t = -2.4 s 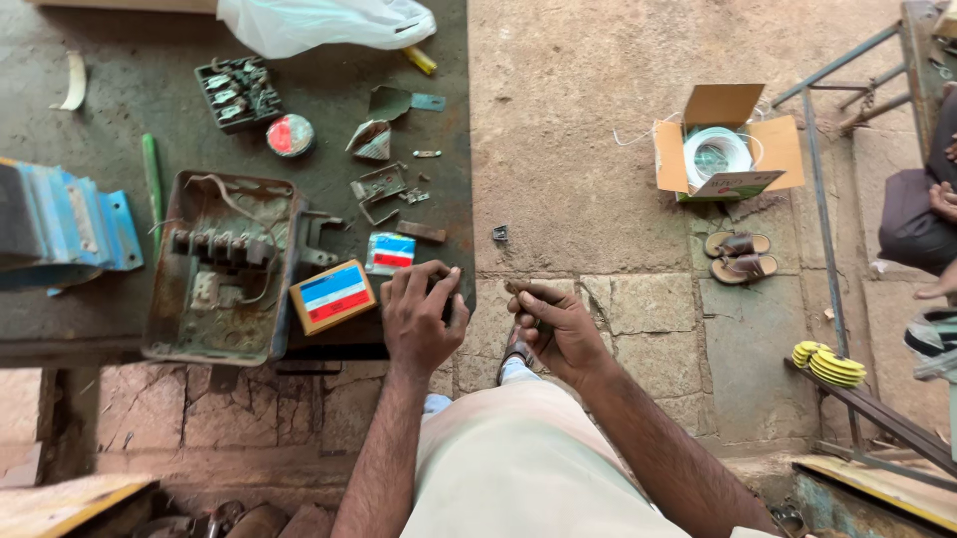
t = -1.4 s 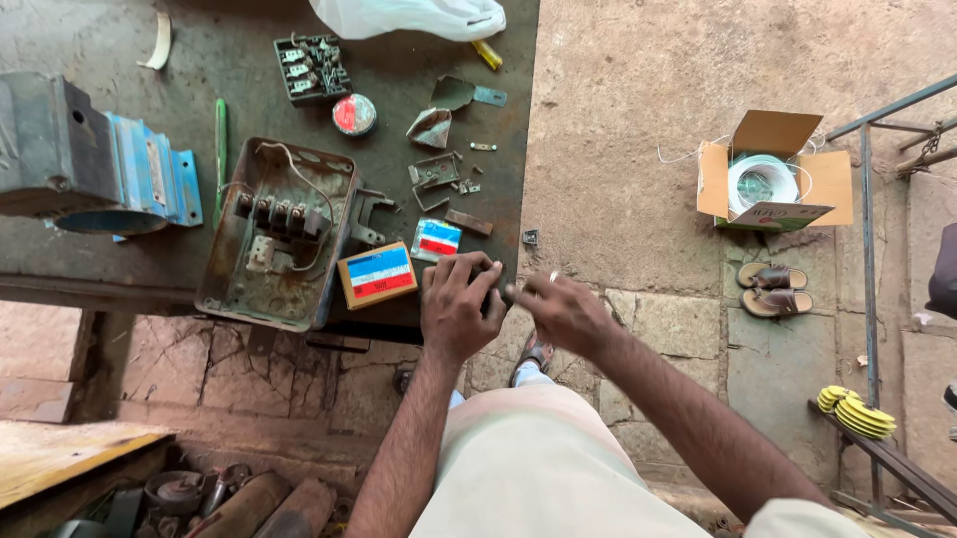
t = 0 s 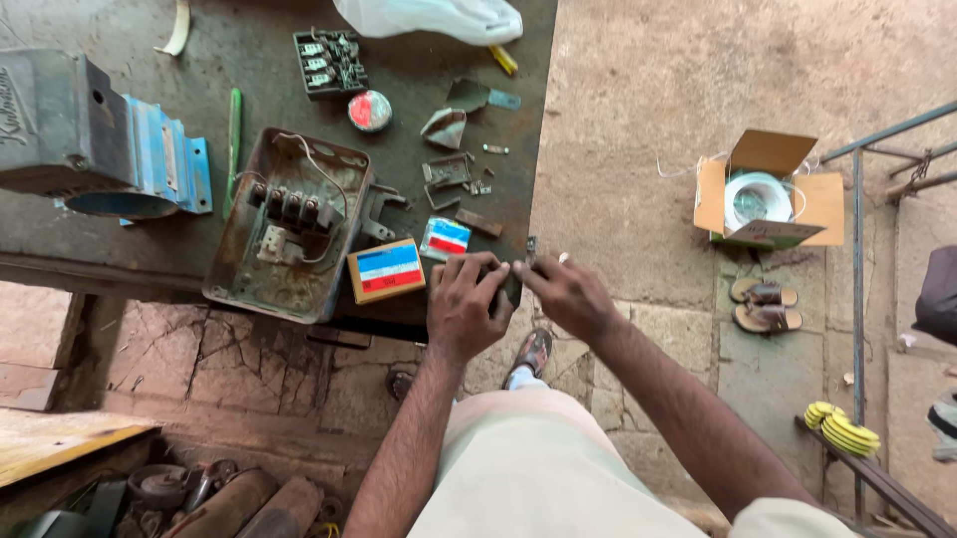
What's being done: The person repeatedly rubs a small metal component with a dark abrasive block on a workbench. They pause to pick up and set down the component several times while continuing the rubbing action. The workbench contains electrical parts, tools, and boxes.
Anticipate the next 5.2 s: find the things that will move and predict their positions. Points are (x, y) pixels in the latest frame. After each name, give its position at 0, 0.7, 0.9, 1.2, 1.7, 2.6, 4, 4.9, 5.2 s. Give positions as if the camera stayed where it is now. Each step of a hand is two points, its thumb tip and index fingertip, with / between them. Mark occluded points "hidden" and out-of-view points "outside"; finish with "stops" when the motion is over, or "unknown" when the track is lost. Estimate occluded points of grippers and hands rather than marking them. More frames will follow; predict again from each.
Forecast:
small metal contact strip: (517, 267) (532, 283) (527, 284) (512, 294) (515, 278) hidden (515, 285) hidden hidden
worn brown sandpaper scrap: (508, 287) hidden hidden hidden (508, 289) hidden hidden (440, 287) (439, 288)
left hand: (503, 295)/(504, 269) (498, 295)/(502, 270) (498, 295)/(502, 269) (499, 293)/(502, 269) (498, 293)/(502, 268) (503, 296)/(506, 270) (499, 300)/(502, 273) (432, 287)/(435, 261) (431, 288)/(435, 262)
right hand: (538, 285)/(520, 276) (545, 291)/(534, 284) (535, 292)/(529, 282) (534, 302)/(518, 293) (539, 289)/(519, 285) (539, 274)/(532, 274) (528, 289)/(526, 287) (449, 283)/(453, 286) (448, 271)/(453, 274)

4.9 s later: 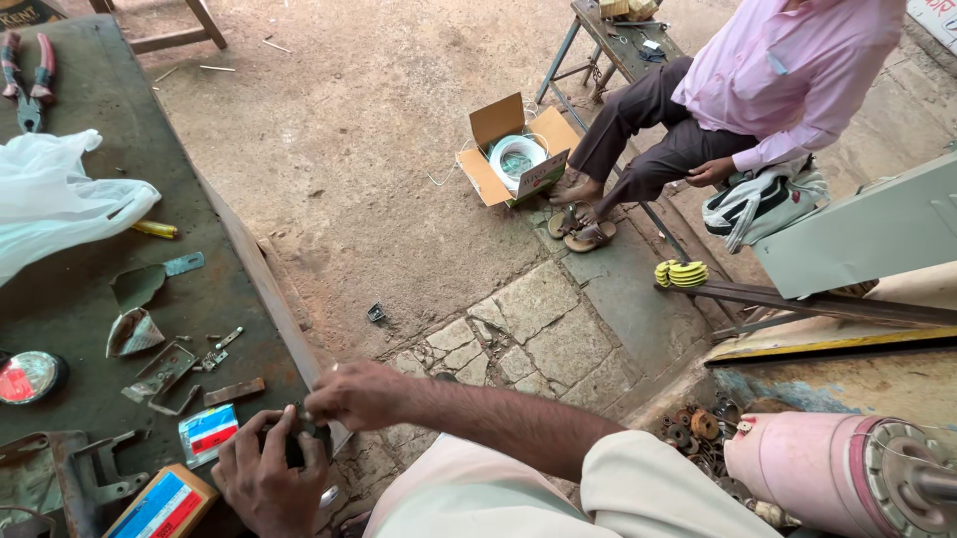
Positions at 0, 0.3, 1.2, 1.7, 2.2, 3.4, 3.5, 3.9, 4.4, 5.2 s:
rusty rectangular metal bar: (235, 392) (235, 392) (235, 392) (247, 396) (305, 372) (307, 415) (307, 412) (298, 405) (322, 357) (462, 335)
dark green abrasive piece: (138, 285) (138, 285) (138, 285) (138, 285) (138, 285) (138, 285) (138, 285) (138, 285) (138, 285) (257, 359)
worn brown sandpaper scrap: (311, 429) (312, 430) hidden hidden hidden (335, 386) (336, 386) (332, 384) (332, 386) (272, 381)
left hand: (304, 436)/(288, 410) (303, 437)/(289, 412) (367, 401)/(351, 375) (370, 391)/(355, 371) (369, 388)/(346, 362) (397, 404)/(383, 388) (397, 400)/(384, 387) (395, 399)/(383, 384) (379, 393)/(355, 376) (161, 253)/(150, 247)
right hand: (316, 419)/(323, 418) (308, 409)/(315, 407) (301, 294)/(298, 287) (327, 343)/(318, 326) (361, 332)/(363, 323) (387, 367)/(375, 352) (386, 365)/(374, 349) (377, 358)/(362, 341) (378, 310)/(370, 296) (478, 320)/(471, 308)

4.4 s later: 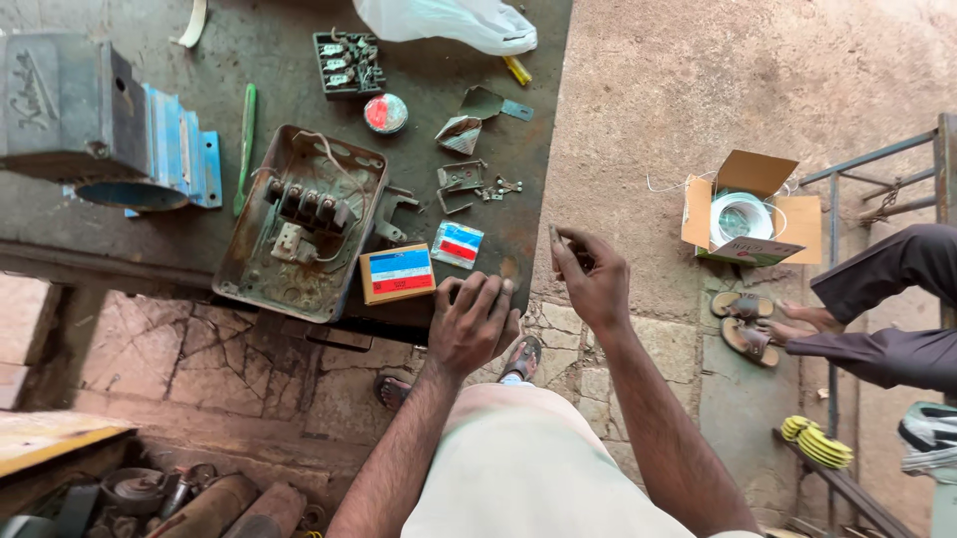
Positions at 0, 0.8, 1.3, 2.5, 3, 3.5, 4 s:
rusty rectangular metal bar: (555, 244) (617, 325) (627, 302) (545, 280) (589, 289) (576, 257) (532, 273)
dark green abrasive piece: (481, 102) (488, 213) (492, 274) (524, 284) (522, 282) stops
worn brown sandpaper scrap: (508, 272) (494, 231) stops
left hand: (510, 308)/(503, 280) (451, 85)/(448, 76) (468, 278)/(464, 282) (516, 287)/(513, 261) (543, 275)/(549, 262) (541, 259)/(533, 250) (518, 281)/(513, 266)
right hand: (556, 246)/(556, 231) (623, 317)/(623, 304) (633, 305)/(631, 291) (551, 290)/(558, 271) (592, 291)/(601, 273) (581, 260)/(588, 243) (542, 278)/(549, 259)

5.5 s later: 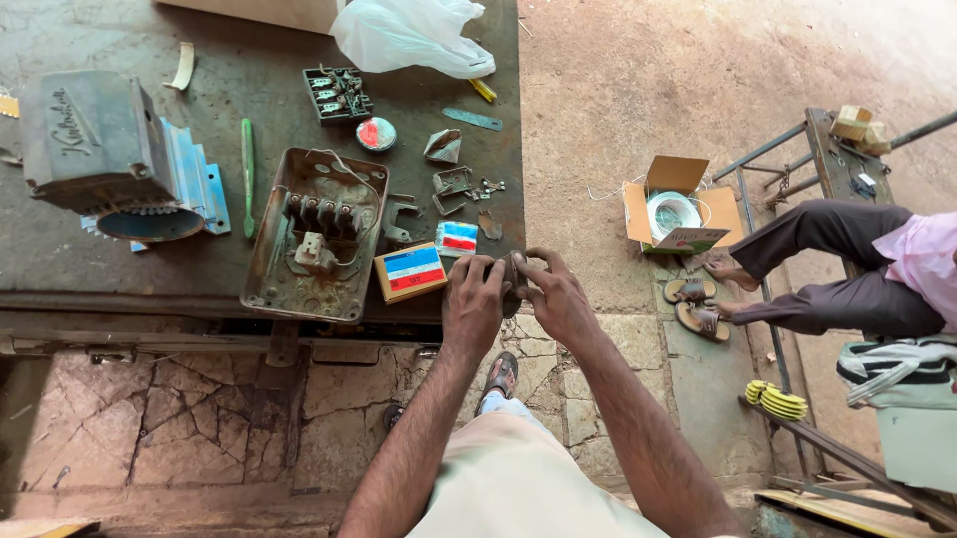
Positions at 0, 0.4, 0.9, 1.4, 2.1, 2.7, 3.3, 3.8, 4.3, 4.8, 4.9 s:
rusty rectangular metal bar: (517, 269) (513, 267) (475, 256) (468, 249) (469, 261) (476, 287) (470, 265) (487, 264) (503, 263) (505, 282) (508, 270)
dark green abrasive piece: (508, 284) (504, 284) (464, 287) (448, 267) (457, 283) (465, 305) (459, 288) (477, 295) (499, 288) stops
left hand: (506, 282)/(499, 258) (495, 291)/(495, 262) (466, 281)/(463, 257) (454, 285)/(442, 253) (460, 315)/(446, 268) (467, 318)/(460, 281) (464, 316)/(458, 278) (475, 310)/(477, 282) (495, 321)/(498, 298) (495, 318)/(504, 296) (496, 322)/(506, 300)
right hand: (522, 292)/(515, 261) (512, 279)/(515, 255) (469, 253)/(469, 239) (458, 251)/(455, 251) (467, 256)/(468, 261) (473, 283)/(473, 280) (462, 263)/(462, 253) (474, 261)/(468, 249) (512, 277)/(505, 270) stops

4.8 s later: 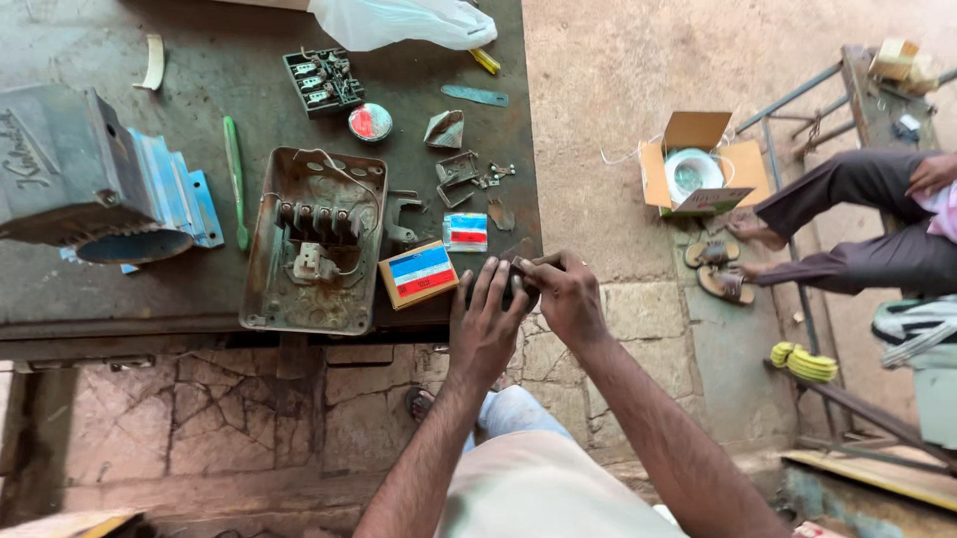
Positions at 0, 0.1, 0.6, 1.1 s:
right hand: (527, 264)/(517, 249) (530, 262)/(520, 249) (543, 269)/(534, 260) (517, 272)/(507, 243)

